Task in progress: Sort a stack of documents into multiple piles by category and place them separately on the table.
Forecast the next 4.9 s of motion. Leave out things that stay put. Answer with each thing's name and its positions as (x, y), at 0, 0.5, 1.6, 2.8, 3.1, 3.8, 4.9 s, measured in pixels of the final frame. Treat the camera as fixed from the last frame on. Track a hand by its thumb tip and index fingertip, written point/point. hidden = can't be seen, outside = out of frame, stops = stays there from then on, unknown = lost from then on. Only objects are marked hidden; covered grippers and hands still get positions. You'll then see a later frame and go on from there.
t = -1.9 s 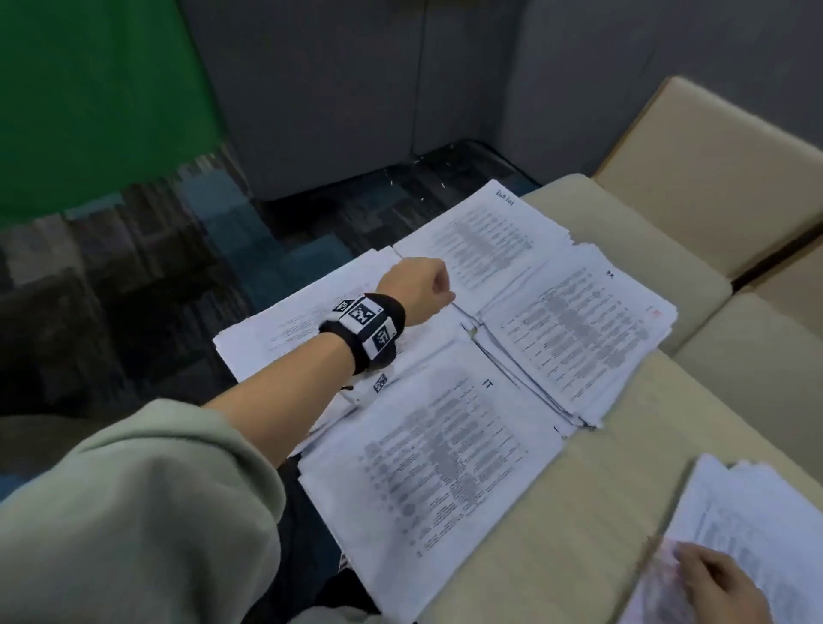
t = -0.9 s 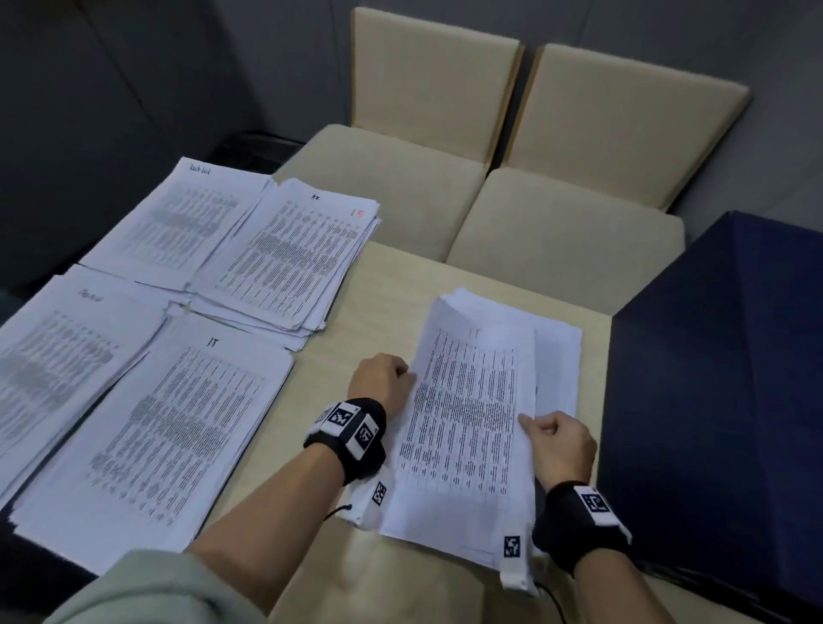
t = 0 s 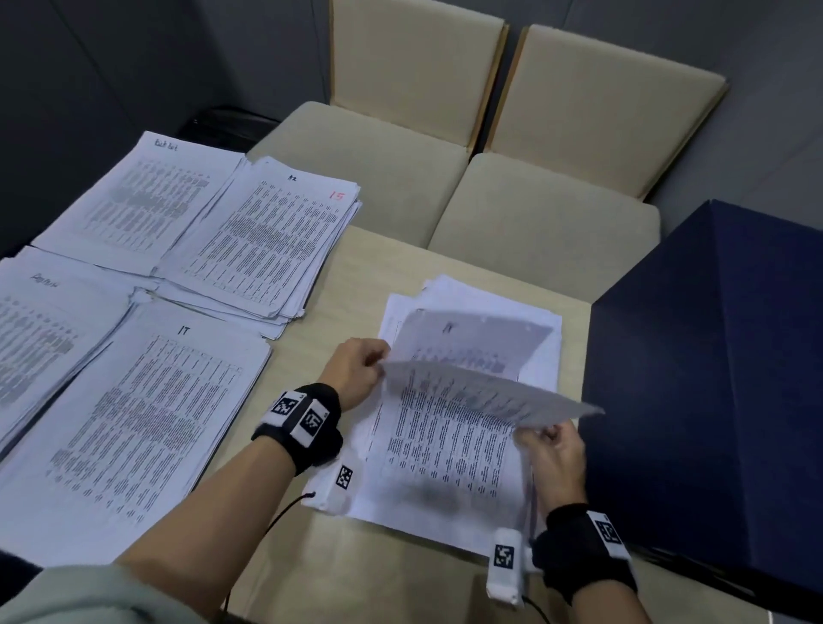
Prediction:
left hand: (374, 371)/(380, 378) (380, 371)/(366, 372) (371, 361)/(378, 355) (382, 367)/(360, 367) (370, 323)/(349, 346) (366, 356)/(350, 362) (377, 347)/(380, 354)
right hand: (517, 432)/(526, 405) (507, 419)/(510, 417) (508, 420)/(515, 408) (512, 430)/(522, 419) (512, 428)/(527, 430) (518, 414)/(521, 392) (532, 428)/(539, 421)

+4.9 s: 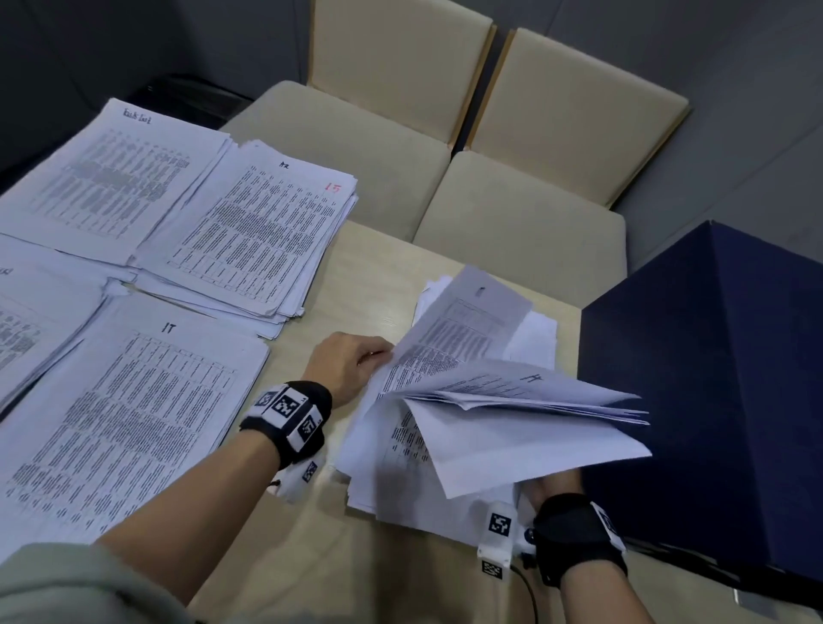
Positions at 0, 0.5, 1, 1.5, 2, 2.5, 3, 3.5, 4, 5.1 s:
bunch of printed sheets labeled IT: (463, 418) (464, 415) (563, 300) (497, 284) (134, 202) (133, 424) (115, 424) stops
bunch of printed sheets labeled Task List: hidden (449, 433) (449, 433) (449, 433) (449, 433) (449, 433) (449, 433) (472, 418) (491, 417) (487, 433)
left hand: (389, 350)/(391, 358) (410, 396)/(415, 368) (482, 285)/(454, 265) (397, 328)/(399, 349) (23, 241)/(41, 247) (6, 443)/(3, 446) (311, 356)/(307, 349) (415, 367)/(403, 359) (400, 356)/(394, 361) (396, 354)/(384, 369)
right hand: (539, 431)/(545, 424) (505, 403)/(511, 426) (592, 350)/(626, 330) (501, 369)/(522, 355) (337, 461)/(344, 459) (318, 450)/(319, 455) (480, 402)/(483, 398) (512, 411)/(536, 414) (562, 414)/(569, 404) (544, 430)/(543, 426)

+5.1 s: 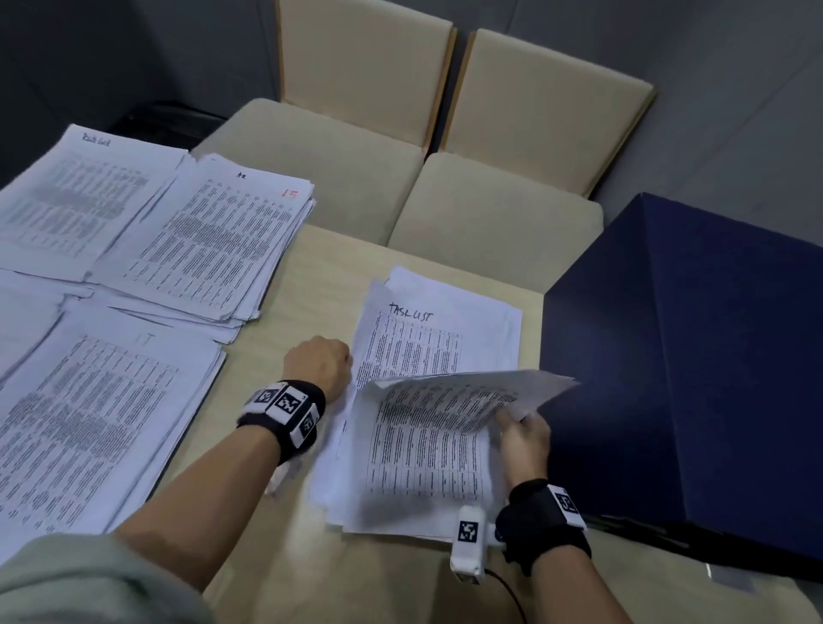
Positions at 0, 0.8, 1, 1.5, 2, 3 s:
bunch of printed sheets labeled Task List: (431, 418) (426, 411) (431, 408) (428, 408) (411, 409) (411, 414)
left hand: (348, 349)/(339, 365) (337, 358)/(335, 356) (343, 353)/(337, 366) (363, 367)/(345, 370) (334, 354)/(348, 353) (365, 363)/(377, 364)
right hand: (498, 414)/(494, 409) (485, 403)/(494, 395) (496, 405)/(501, 402) (485, 404)/(492, 392) (502, 412)/(511, 403) (492, 392)/(489, 389)

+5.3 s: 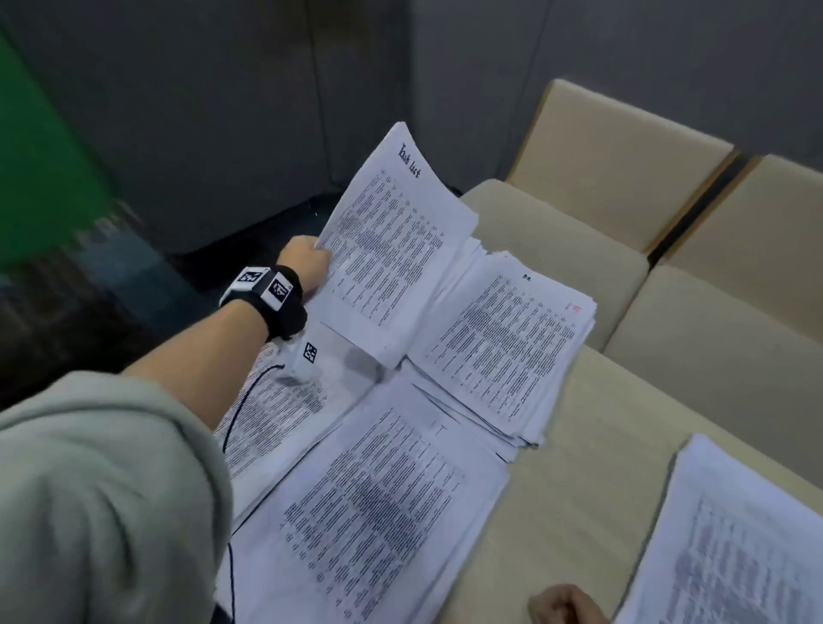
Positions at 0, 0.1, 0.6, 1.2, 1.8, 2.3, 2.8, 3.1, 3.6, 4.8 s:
bunch of printed sheets labeled Admin: (739, 573) (739, 573) (739, 573) (739, 573) outside outside outside outside outside outside

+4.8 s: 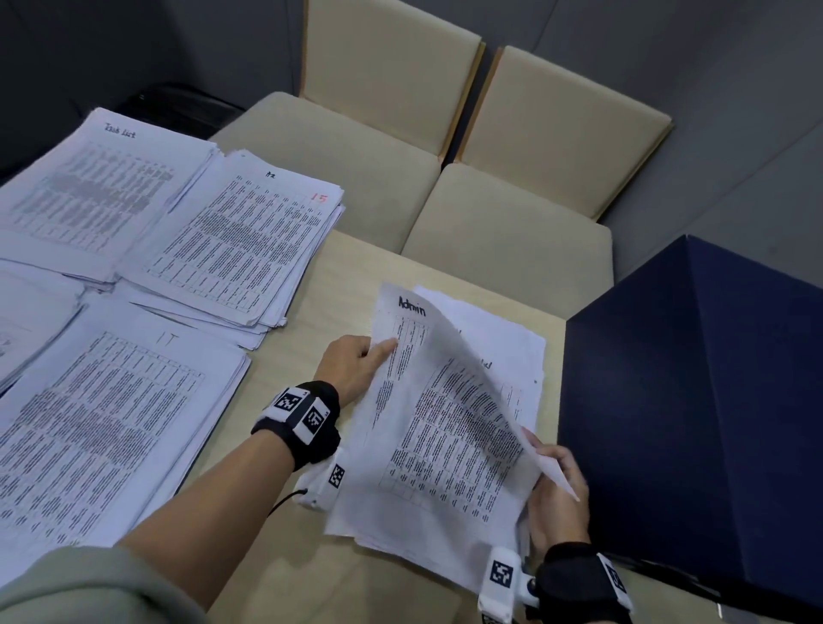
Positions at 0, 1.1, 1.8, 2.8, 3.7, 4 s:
bunch of printed sheets labeled Admin: (453, 435) (471, 454) (464, 463) (446, 451) (470, 430) (453, 430)
left hand: (398, 337)/(363, 362) (410, 404)/(421, 415) (413, 395)/(423, 403) (374, 360)/(369, 368) (354, 362)/(335, 374) (379, 366)/(362, 359)
right hand: (530, 457)/(532, 453) (550, 457)/(543, 431) (523, 473)/(523, 458) (511, 453)/(524, 456) (526, 447)/(537, 441) (519, 454)/(526, 444)

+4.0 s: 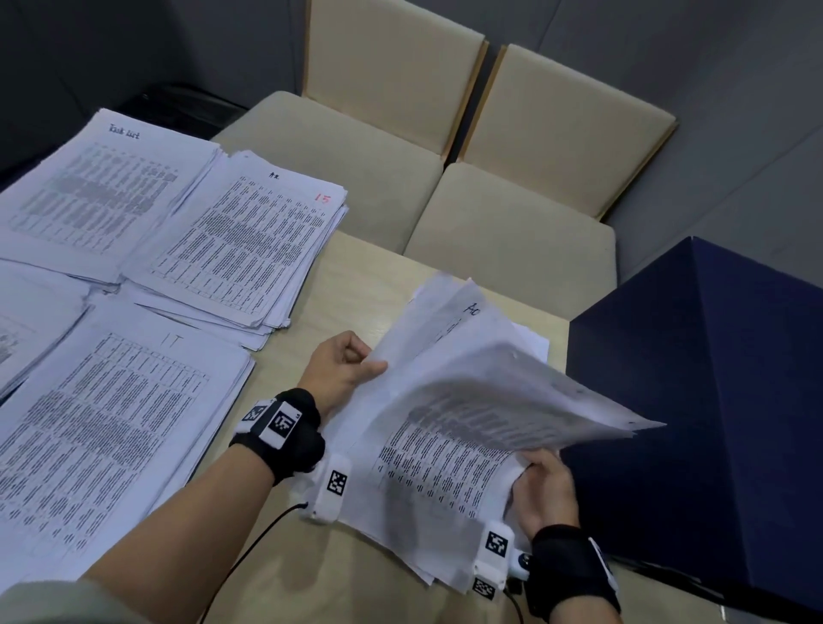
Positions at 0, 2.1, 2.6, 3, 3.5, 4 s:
bunch of printed sheets labeled Admin: (457, 431) (449, 447) (447, 460) (441, 449) (453, 454) (512, 303)
left hand: (383, 368)/(366, 360) (390, 371)/(399, 373) (376, 389)/(363, 387) (366, 384)/(374, 394) (372, 395)/(399, 391) (442, 285)/(439, 264)

